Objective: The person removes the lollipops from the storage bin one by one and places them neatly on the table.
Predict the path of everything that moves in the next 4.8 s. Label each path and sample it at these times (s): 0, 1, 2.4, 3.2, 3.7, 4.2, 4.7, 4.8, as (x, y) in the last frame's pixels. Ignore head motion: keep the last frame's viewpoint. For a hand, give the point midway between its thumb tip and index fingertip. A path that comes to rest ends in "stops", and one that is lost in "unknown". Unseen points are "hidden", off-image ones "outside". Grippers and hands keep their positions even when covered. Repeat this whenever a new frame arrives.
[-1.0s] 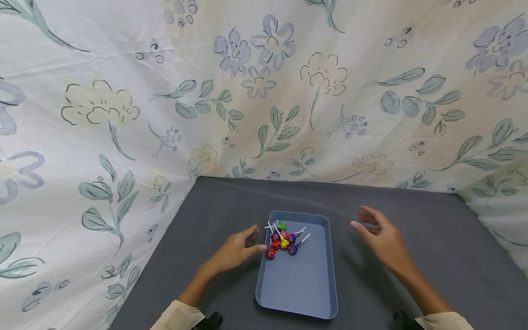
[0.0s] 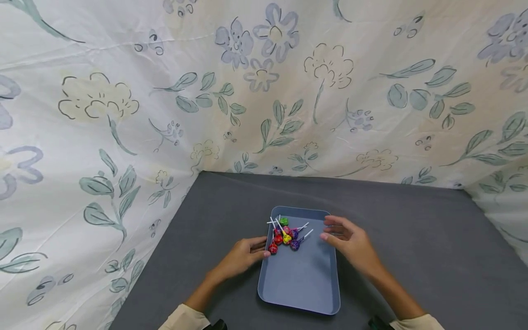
purple lollipop: (296, 245) (296, 245) hidden (296, 240) (298, 236) (305, 234) (316, 234) (318, 232)
right hand: (325, 227) (299, 222) (293, 239) (296, 244) (294, 238) (306, 233) (316, 234) (318, 232)

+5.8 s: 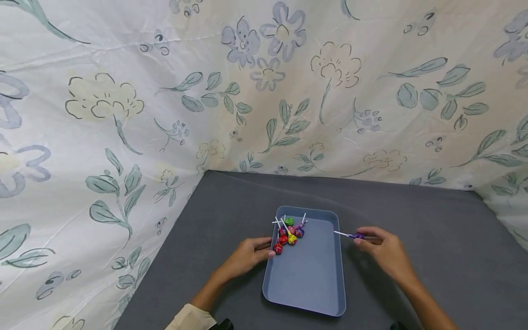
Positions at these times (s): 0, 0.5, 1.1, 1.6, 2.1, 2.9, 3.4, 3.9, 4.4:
purple lollipop: (356, 237) (372, 236) (383, 237) (387, 238) (386, 237) (385, 240) (381, 236) stops
right hand: (358, 236) (373, 238) (385, 240) (391, 239) (391, 240) (393, 238) (387, 232) (372, 226) (361, 222)

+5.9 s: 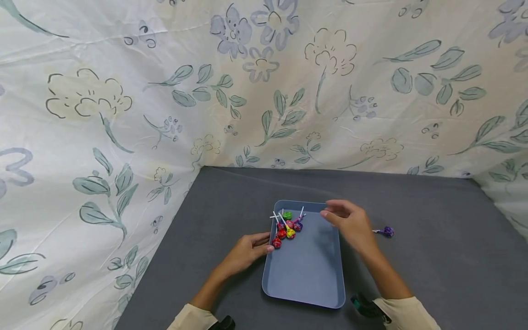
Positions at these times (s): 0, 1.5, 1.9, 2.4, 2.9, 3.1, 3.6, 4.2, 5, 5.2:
yellow lollipop: (290, 233) (290, 233) (290, 233) (290, 233) (290, 230) (291, 230) (292, 227) (299, 221) (314, 218) (318, 218)
right hand: (326, 207) (297, 219) (294, 225) (292, 228) (290, 232) (290, 232) (293, 229) (298, 223) (313, 218) (317, 218)

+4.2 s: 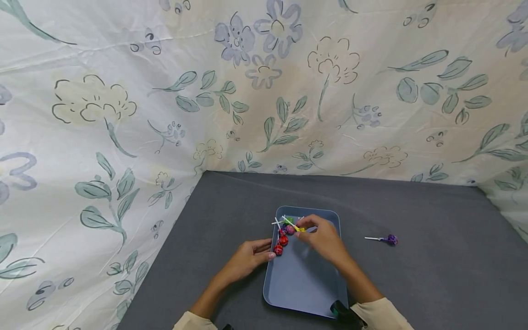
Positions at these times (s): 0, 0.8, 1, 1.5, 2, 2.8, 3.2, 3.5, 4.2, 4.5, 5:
yellow lollipop: (299, 229) (315, 226) (319, 227) (334, 231) (352, 234) (371, 243) (378, 248) (383, 251) (394, 253) (394, 254) (397, 251)
right hand: (299, 231) (314, 226) (318, 227) (334, 230) (352, 233) (370, 241) (378, 247) (383, 250) (397, 251) stops

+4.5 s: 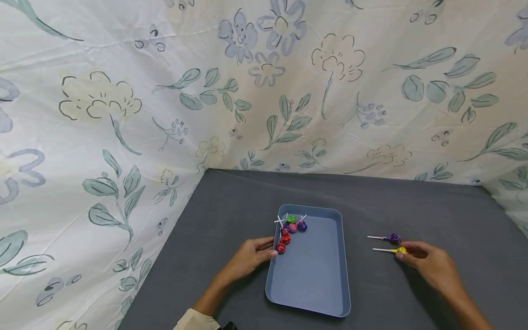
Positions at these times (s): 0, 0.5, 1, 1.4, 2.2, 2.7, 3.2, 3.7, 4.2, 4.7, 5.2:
right hand: (402, 249) (403, 247) (402, 240) (393, 236) (367, 221) (351, 216) (337, 214) (324, 213) (314, 216) (308, 217) (306, 223)

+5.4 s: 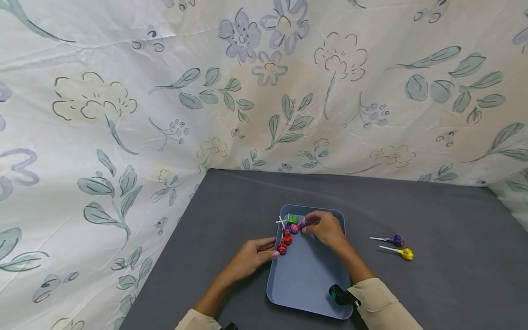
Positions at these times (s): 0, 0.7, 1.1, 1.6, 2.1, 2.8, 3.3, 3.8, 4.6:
purple lollipop: (304, 225) (303, 225) (306, 222) (310, 217) (322, 219) (337, 226) (355, 235) (364, 242) (379, 252)
right hand: (306, 226) (305, 227) (308, 223) (311, 219) (321, 218) (339, 226) (355, 234) (365, 240) (380, 252)

